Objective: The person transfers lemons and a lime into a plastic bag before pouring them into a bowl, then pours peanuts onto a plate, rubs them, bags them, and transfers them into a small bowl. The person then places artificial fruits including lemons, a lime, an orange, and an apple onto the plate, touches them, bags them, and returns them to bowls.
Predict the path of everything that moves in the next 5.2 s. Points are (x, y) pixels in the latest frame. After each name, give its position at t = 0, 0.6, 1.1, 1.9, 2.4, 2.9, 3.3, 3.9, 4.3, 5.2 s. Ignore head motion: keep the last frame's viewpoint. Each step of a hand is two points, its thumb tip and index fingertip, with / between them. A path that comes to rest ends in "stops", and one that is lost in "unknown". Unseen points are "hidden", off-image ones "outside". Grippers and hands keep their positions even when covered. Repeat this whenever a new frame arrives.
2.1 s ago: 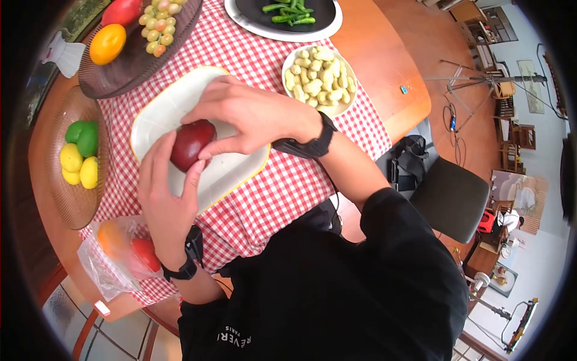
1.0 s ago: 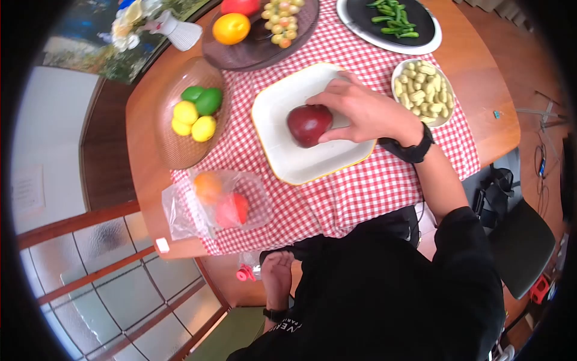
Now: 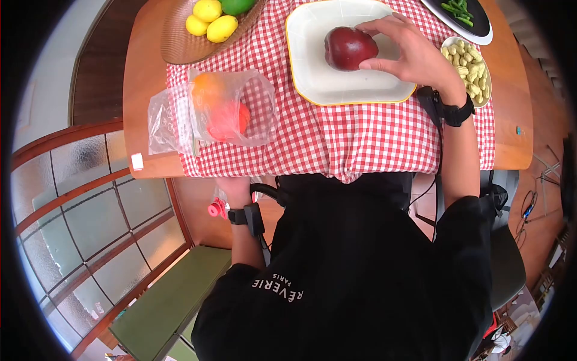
dark red apple: (350, 49) (351, 49) (351, 52) (361, 42) (359, 41) (356, 41) (349, 41) (362, 43) (362, 49) (357, 43)
left hand: (214, 159)/(223, 146) (219, 178)/(223, 164) (258, 166)/(270, 153) (421, 160)/(427, 162) (416, 150)/(426, 153) (423, 171)/(430, 161) (426, 195)/(427, 177) (366, 41)/(364, 23) (359, 64)/(349, 25) (354, 66)/(347, 19)
right hand: (364, 66)/(359, 28) (361, 64)/(359, 29) (360, 71)/(355, 32) (372, 48)/(368, 16) (370, 52)/(366, 18) (367, 53)/(364, 19) (363, 63)/(361, 23) (368, 65)/(359, 25) (370, 72)/(367, 22) (370, 68)/(357, 22)

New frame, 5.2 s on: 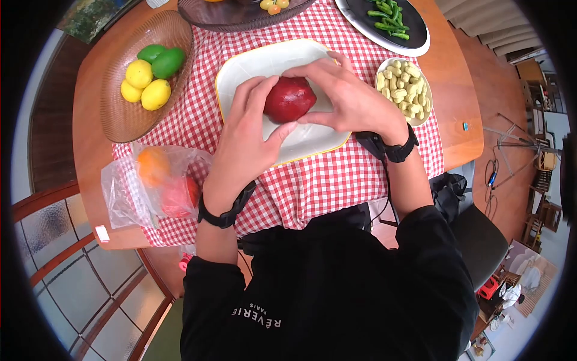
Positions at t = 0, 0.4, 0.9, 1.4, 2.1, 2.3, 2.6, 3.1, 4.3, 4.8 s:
dark red apple: (288, 98) (288, 99) (286, 100) (299, 87) (195, 203) (185, 192) (176, 181) (181, 178) (178, 182) (174, 195)
orange: (151, 166) (151, 166) (151, 166) (151, 166) (151, 166) (151, 166) (149, 169) (149, 183) (155, 167) (159, 158)
bright red apple: (179, 196) (179, 196) (179, 196) (179, 196) (179, 196) (179, 196) (168, 196) (176, 198) (168, 198) (166, 204)
left hand: (288, 124)/(276, 77) (281, 123)/(269, 79) (292, 123)/(266, 77) (246, 166)/(224, 145) (164, 212)/(154, 202) (181, 215)/(170, 204) (179, 215)/(168, 207) (196, 216)/(185, 207) (183, 237)/(179, 231) (203, 209)/(153, 190)
right hand: (305, 120)/(287, 74) (303, 120)/(286, 68) (299, 124)/(279, 75) (299, 102)/(302, 44) (212, 217)/(189, 171) (186, 207)/(181, 160) (184, 199)/(189, 154) (196, 189)/(186, 152) (189, 212)/(179, 145) (174, 223)/(160, 156)

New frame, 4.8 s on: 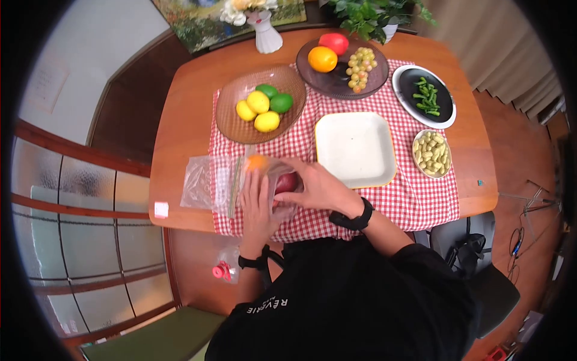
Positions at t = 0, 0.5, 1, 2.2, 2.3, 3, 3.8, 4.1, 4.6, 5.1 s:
dark red apple: (283, 183) (285, 184) (235, 182) (349, 55) (351, 60) (345, 82) stops
clear zip bag: (269, 180) (272, 181) (240, 187) (369, 47) (368, 48) (348, 52) (349, 41) (357, 37) (355, 45) (356, 40)
orange: (256, 165) (258, 169) (252, 162) (366, 32) (362, 32) (338, 41) (335, 33) (343, 28) (344, 37) (347, 34)
bright red apple: (260, 195) (260, 197) (259, 200) (371, 60) (371, 59) (359, 60) (356, 53) (363, 50) (364, 59) (366, 52)
left hand: (287, 206)/(267, 177) (282, 199)/(265, 178) (252, 198)/(210, 185) (342, 64)/(338, 61) (339, 65)/(335, 60) (336, 65)/(308, 40) (340, 53)/(315, 31) (338, 54)/(312, 30) (346, 58)/(337, 30) (345, 57)/(337, 29)
right hand: (279, 199)/(283, 156) (288, 192)/(286, 161) (298, 177)/(298, 147) (380, 39)/(379, 42) (377, 39)/(378, 42) (356, 31)/(359, 33) (358, 12)/(356, 13) (366, 10)/(364, 11) (359, 18)/(357, 18) (356, 18)/(354, 19)

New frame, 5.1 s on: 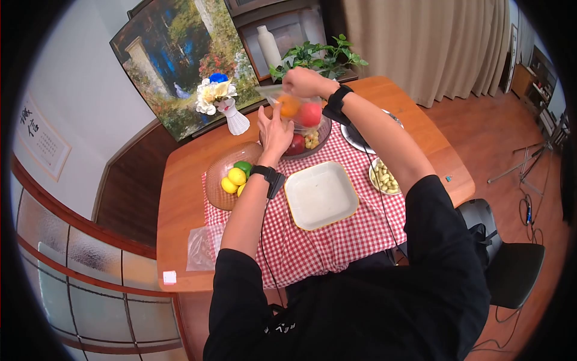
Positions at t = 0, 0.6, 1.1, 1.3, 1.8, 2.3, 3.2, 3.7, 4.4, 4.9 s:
clear zip bag: (294, 108) (295, 105) (289, 96) (290, 92) (294, 90) (300, 67) (212, 207) (244, 238) stops
orange: (288, 106) (288, 107) (282, 108) (281, 108) (282, 124) stops
bright red apple: (309, 114) (307, 118) (299, 117) stops
left hand: (291, 124)/(280, 104) (289, 125)/(279, 105) (283, 127)/(269, 107) (277, 130)/(261, 111) (285, 135)/(268, 116) (285, 134)/(265, 117) (176, 195)/(175, 194) (269, 243)/(269, 236) (279, 244)/(272, 237) (278, 239)/(276, 241)
right hand: (289, 91)/(289, 92) (290, 79)/(290, 79) (288, 68)/(289, 68) (289, 65)/(290, 65) (300, 64)/(298, 63) (313, 45)/(313, 46) (294, 118)/(289, 121) (330, 157)/(325, 154) (356, 193)/(360, 189) (350, 198)/(348, 198)

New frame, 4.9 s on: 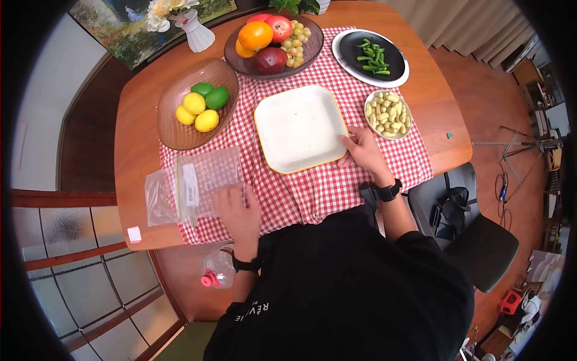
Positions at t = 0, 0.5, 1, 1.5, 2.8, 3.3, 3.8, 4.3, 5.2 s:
white square tray with yellow rim: (301, 129) (302, 129) (304, 126) (297, 129) (296, 130) (292, 136) stops
left hand: (246, 187)/(243, 190) (325, 209)/(331, 193) (351, 201)/(355, 170) (357, 199)/(356, 168) (210, 235)/(186, 232) (278, 218)/(277, 201) (321, 203)/(321, 192) (321, 219)/(322, 212) (267, 195)/(267, 189)
right hand: (340, 136)/(335, 135) (341, 136)/(335, 134) (347, 132)/(340, 130) (339, 134)/(332, 133) (338, 140)/(330, 137) (331, 143)/(325, 143) (423, 141)/(428, 141) (423, 142)/(426, 144) (378, 108)/(381, 114)

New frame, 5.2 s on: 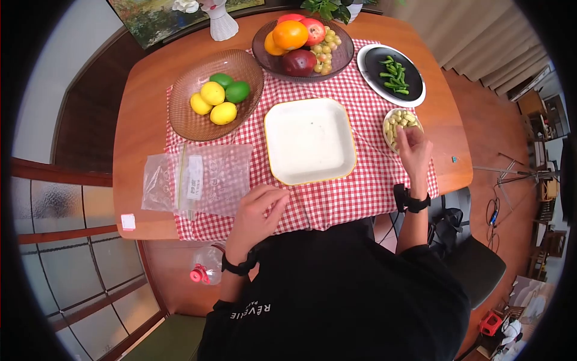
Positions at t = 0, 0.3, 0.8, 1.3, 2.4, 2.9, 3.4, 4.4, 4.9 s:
yellow lemon: (212, 93) (212, 93) (212, 93) (217, 96) (224, 93) (228, 90) (283, 94) (312, 127) (318, 130)
yellow lemon: (223, 113) (223, 113) (223, 113) (223, 113) (226, 113) (227, 112) (275, 116) (318, 155) (318, 155)
left hand: (286, 199)/(287, 193) (246, 180)/(244, 170) (204, 121)/(200, 85) (222, 126)/(223, 86) (229, 114)/(222, 76) (231, 106)/(228, 78) (273, 113)/(278, 77) (305, 139)/(298, 115) (206, 115)/(203, 93)
right hand: (398, 127)/(400, 133) (375, 120)/(376, 120) (350, 93)/(354, 97) (360, 96)/(359, 98) stops

